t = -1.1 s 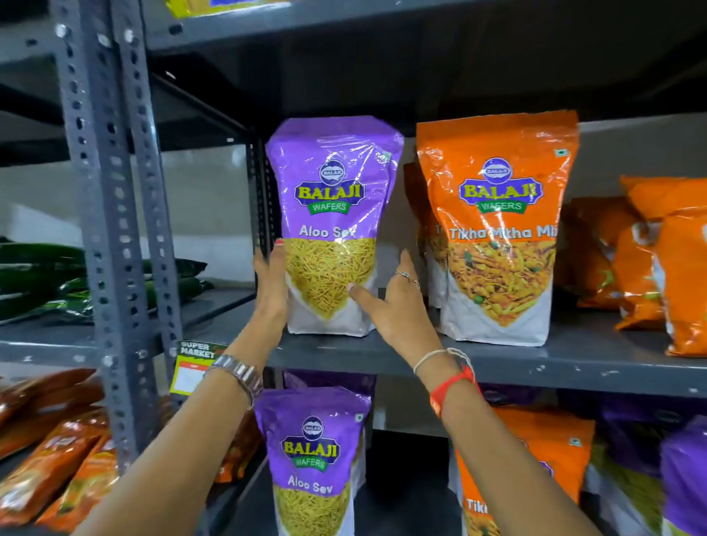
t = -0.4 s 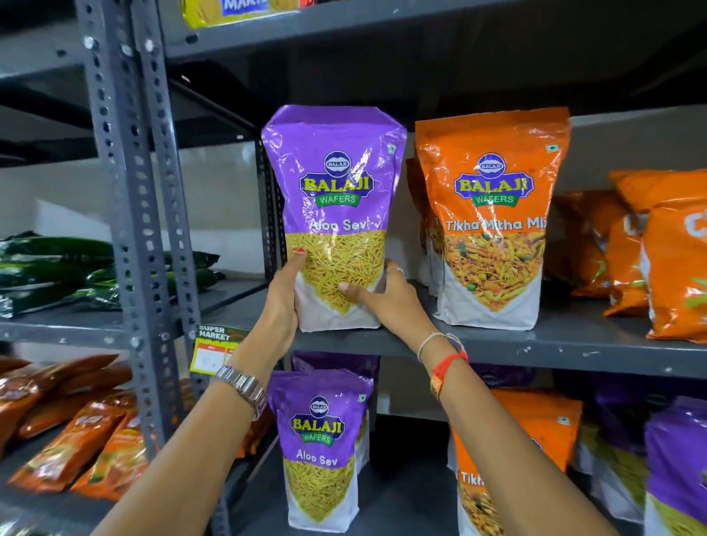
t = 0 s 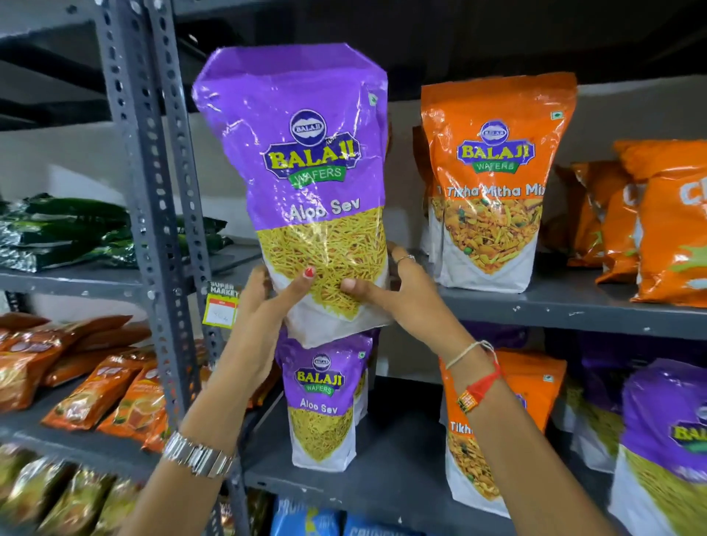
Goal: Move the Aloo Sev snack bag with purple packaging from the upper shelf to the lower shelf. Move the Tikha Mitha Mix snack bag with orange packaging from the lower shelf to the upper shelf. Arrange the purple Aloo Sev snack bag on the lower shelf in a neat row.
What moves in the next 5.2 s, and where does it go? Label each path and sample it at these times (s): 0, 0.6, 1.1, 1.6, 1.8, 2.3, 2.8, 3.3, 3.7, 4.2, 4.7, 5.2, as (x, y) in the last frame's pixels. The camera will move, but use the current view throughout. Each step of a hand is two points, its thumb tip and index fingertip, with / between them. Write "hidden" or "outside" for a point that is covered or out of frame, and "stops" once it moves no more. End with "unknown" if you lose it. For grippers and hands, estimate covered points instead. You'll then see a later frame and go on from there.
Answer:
purple Aloo Sev snack bag: (309, 193) (362, 436) (393, 410) (378, 414) (378, 414) (378, 414) (378, 414) (378, 414) (378, 414) (378, 414) (378, 414) (387, 412)
orange Tikha Mitha Mix snack bag: (503, 425) (503, 425) (503, 425) (503, 425) (492, 415) (486, 432) (437, 351) (365, 160) (335, 180) (326, 185) (332, 263) (332, 263)
left hand: (313, 280)/(307, 255) (380, 526)/(344, 480) (398, 477)/(360, 441) (450, 474)/(435, 444) (476, 469)/(439, 435) (466, 479)/(462, 454) (412, 415)/(411, 395) (337, 206)/(339, 210) (315, 208)/(312, 217) (310, 224)/(290, 223) (336, 396)/(328, 388) (378, 440)/(367, 428)
right hand: (342, 282)/(358, 247) (393, 517)/(390, 461) (406, 476)/(419, 423) (477, 474)/(539, 463) (482, 475)/(542, 453) (491, 501)/(521, 475) (453, 445)/(486, 404) (369, 225)/(411, 208) (331, 224)/(368, 214) (344, 235)/(379, 212) (435, 411)/(438, 396) (406, 429)/(414, 425)

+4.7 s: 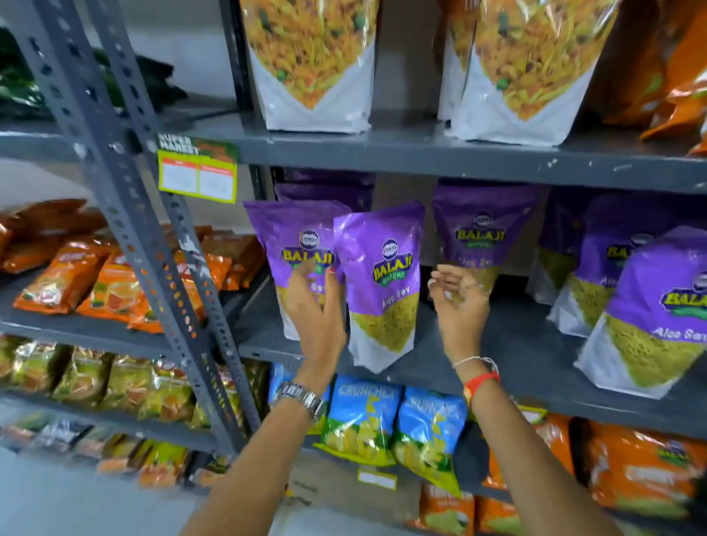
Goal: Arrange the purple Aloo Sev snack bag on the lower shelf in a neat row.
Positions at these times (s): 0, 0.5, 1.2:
purple Aloo Sev snack bag: (381, 284) (388, 281) (490, 277)
left hand: (330, 270)/(319, 262) (373, 313)/(360, 303) (455, 301)/(458, 298)
right hand: (433, 283)/(438, 269) (399, 303)/(406, 300) (487, 317)/(502, 317)

